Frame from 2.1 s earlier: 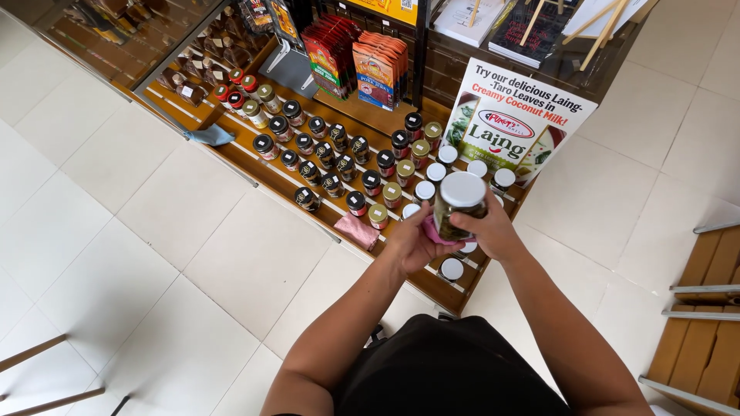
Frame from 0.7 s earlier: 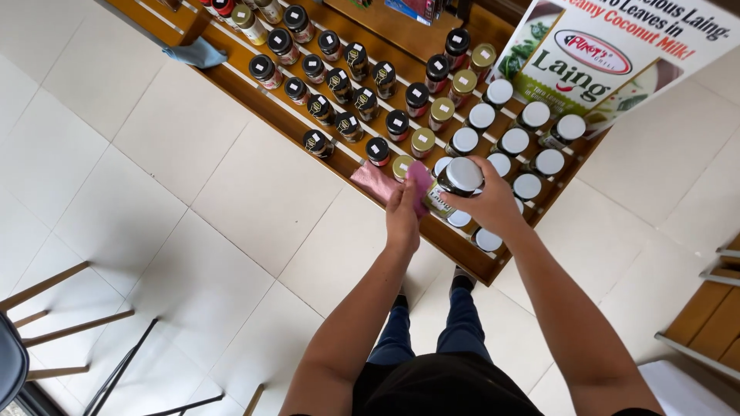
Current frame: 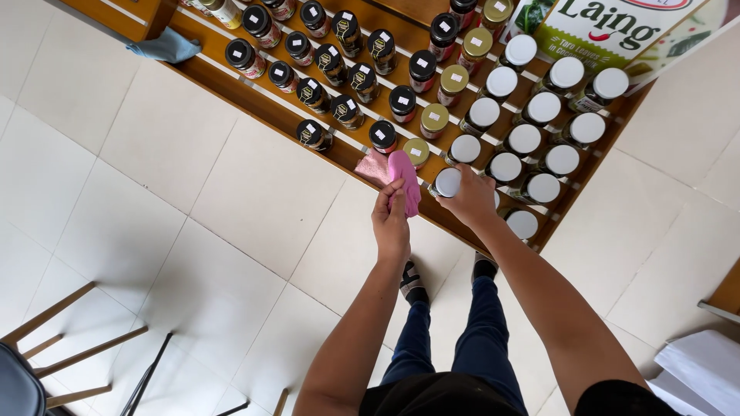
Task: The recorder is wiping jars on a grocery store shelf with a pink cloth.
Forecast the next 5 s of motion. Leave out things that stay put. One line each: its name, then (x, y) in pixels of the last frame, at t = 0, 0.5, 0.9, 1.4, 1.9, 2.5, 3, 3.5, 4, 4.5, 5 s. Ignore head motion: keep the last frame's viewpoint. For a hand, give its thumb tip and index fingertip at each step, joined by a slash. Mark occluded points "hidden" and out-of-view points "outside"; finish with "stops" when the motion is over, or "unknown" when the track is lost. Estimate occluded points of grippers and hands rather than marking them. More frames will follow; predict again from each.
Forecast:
pink wiping cloth: (404, 181) (408, 182) (415, 184) (420, 183) (418, 187) (407, 194) (418, 197) (413, 199) (412, 198) (426, 197) (427, 198)
left hand: (399, 191)/(403, 182) (401, 192)/(406, 183) (406, 194)/(412, 185) (412, 192)/(417, 183) (409, 197)/(414, 188) (398, 202)/(405, 193) (412, 203)/(417, 194) (404, 205)/(410, 195) (403, 204)/(409, 195) (416, 205)/(423, 195) (417, 206)/(423, 195)
right hand: (438, 199)/(457, 167) (435, 198)/(453, 169) (436, 205)/(451, 167) (443, 209)/(455, 181) (434, 202)/(448, 171) (439, 203)/(449, 173) (479, 200)/(486, 179) (435, 202)/(451, 174) (440, 204)/(455, 171) stops

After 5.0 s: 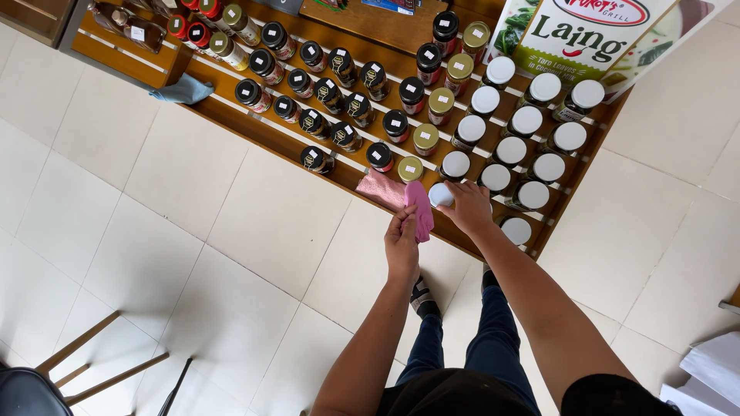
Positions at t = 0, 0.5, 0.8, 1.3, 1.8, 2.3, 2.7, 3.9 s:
pink wiping cloth: (419, 209) (434, 201) (476, 175) (542, 147) (532, 129) (525, 126) (574, 77) (589, 92)
white-lidded Laing jar: (441, 195) (450, 182) stops
white-lidded Laing jar: (542, 90) (542, 90) (542, 90) (542, 90) (534, 86) (546, 75) (580, 82) (619, 125)
left hand: (410, 217)/(415, 207) (426, 208)/(431, 199) (467, 183)/(473, 174) (536, 128)/(527, 127) (525, 121)/(519, 115) (530, 128)/(518, 115) (565, 102)/(564, 55) (575, 107)/(575, 68)
right hand: (437, 209)/(447, 181) (446, 208)/(455, 178) (509, 154)/(490, 158) (555, 136)/(537, 135) (539, 102)/(545, 68) (549, 85)/(561, 49) (590, 85)/(603, 58) (594, 155)/(641, 89)

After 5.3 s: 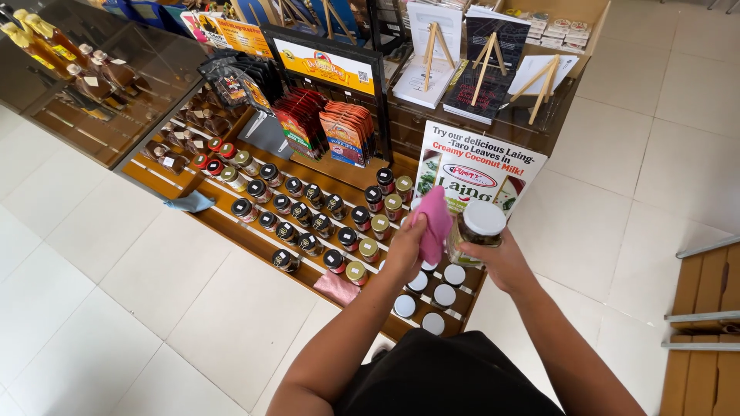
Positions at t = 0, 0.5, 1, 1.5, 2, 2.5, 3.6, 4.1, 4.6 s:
pink wiping cloth: (432, 223) (451, 234) (450, 234) (437, 267) (418, 253) (395, 233) (448, 196) (422, 218) (415, 225)
white-lidded Laing jar: (476, 232) (483, 232) (484, 241) (449, 243) (439, 250) (414, 236) (475, 200) (448, 212) (442, 223)
left hand: (421, 213)/(430, 201) (442, 224)/(450, 211) (447, 229)/(448, 215) (433, 232)/(456, 231) (403, 227)/(437, 230) (391, 223)/(406, 217) (456, 210)/(454, 194) (423, 215)/(420, 215) (414, 223)/(411, 221)
right hand: (464, 247)/(470, 214) (460, 236)/(489, 212) (480, 244)/(484, 217) (436, 262)/(458, 213) (436, 262)/(447, 224) (414, 249)/(437, 220) (474, 202)/(479, 193) (446, 224)/(454, 205) (442, 238)/(448, 217)

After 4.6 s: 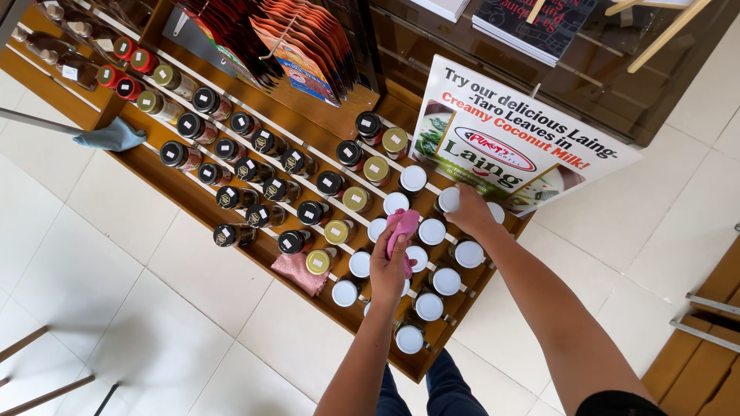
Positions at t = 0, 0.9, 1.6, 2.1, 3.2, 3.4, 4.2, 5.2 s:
pink wiping cloth: (404, 235) (405, 239) (401, 245) (399, 249) (385, 261) (387, 267) (356, 306) (418, 332)
white-lidded Laing jar: (431, 232) (431, 232) (431, 232) (431, 232) (447, 238) (438, 285) (423, 383) (490, 381)
left hand: (401, 236)/(400, 223) (404, 240)/(403, 227) (400, 248)/(399, 232) (399, 252)/(399, 235) (381, 263)/(382, 246) (383, 266)/(385, 243) (346, 323)/(360, 289) (409, 351)/(417, 308)
right hand: (446, 215)/(459, 183) (442, 218)/(442, 188) (445, 211)/(448, 180) (445, 213)/(447, 181) (445, 253)/(452, 219) (438, 300)/(452, 254) (389, 394)/(440, 343) (497, 400)/(492, 331)

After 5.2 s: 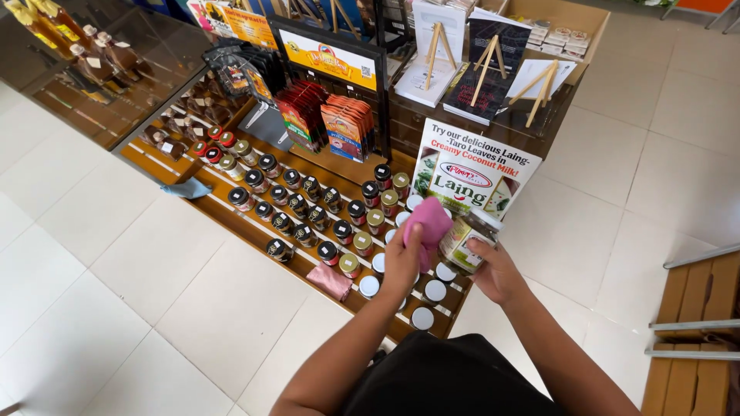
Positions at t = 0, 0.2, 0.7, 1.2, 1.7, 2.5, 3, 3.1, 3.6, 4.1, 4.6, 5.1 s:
pink wiping cloth: (428, 228) (432, 216) (433, 247) (433, 220) (437, 266) (458, 228) (435, 250) (436, 236) (458, 228) (440, 254) (439, 268) (407, 258)
white-lidded Laing jar: (468, 240) (468, 236) (451, 239) (463, 251) (460, 246) (469, 250) (456, 231) (458, 223) (474, 251) (462, 247) (458, 241) (426, 234)
left hand: (424, 233)/(426, 221) (426, 231)/(428, 212) (423, 225)/(450, 222) (429, 231)/(433, 217) (430, 230)/(456, 229) (459, 252)/(464, 227) (423, 224)/(445, 220) (420, 223)/(434, 209) (450, 243)/(455, 218) (431, 238)/(445, 232) (420, 246)/(440, 245) (392, 238)/(414, 231)
right hand: (473, 242)/(467, 224) (460, 247)/(467, 217) (445, 256)/(458, 216) (488, 231)/(461, 223) (452, 251)/(464, 221) (491, 227)/(470, 216) (464, 230)/(470, 210) (470, 225)/(478, 204) (498, 226)/(473, 217) (475, 233)/(474, 217) (458, 238)/(466, 215) (429, 236)/(443, 212)

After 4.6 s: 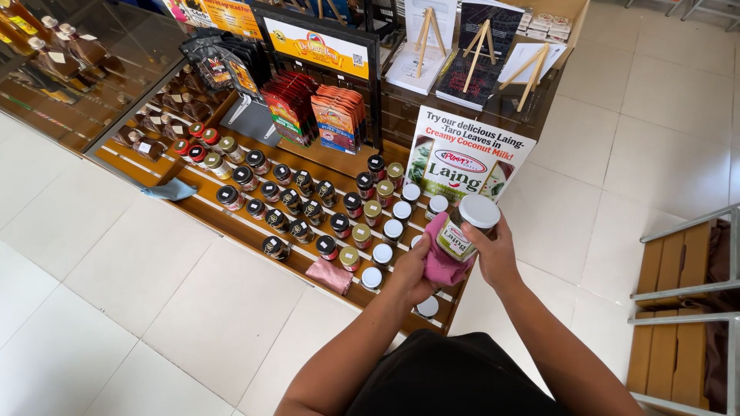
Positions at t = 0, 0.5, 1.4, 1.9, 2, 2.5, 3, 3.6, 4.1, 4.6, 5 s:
pink wiping cloth: (443, 257) (411, 248) (386, 218) (394, 234) (394, 235) (392, 240) (390, 244) (387, 246) (386, 247) (383, 249) (376, 244)
white-lidded Laing jar: (466, 228) (431, 223) (440, 209) (425, 220) (423, 222) (422, 225) (424, 225) (425, 221) stops
white-lidded Laing jar: hidden hidden (415, 244) (415, 244) (415, 244) (415, 244) (415, 244) (415, 244) (415, 244) (418, 242) (428, 231)
left hand: (423, 236)/(442, 234) (395, 229)/(416, 221) (370, 208)/(380, 208) (379, 225)/(386, 229) (378, 226)/(386, 229) (376, 231)/(384, 234) (374, 234)/(382, 237) (371, 236)/(379, 240) (370, 236)/(378, 240) (367, 238)/(374, 240) (360, 234)/(369, 232)
right hand: (465, 225)/(470, 202) (434, 225)/(446, 200) (436, 220)/(448, 204) (422, 234)/(429, 217) (421, 237)/(428, 219) (422, 240)/(427, 219) (423, 241)/(429, 220) (424, 237)/(431, 217) (426, 231)/(431, 210) (421, 253)/(413, 234) (430, 244)/(428, 220)

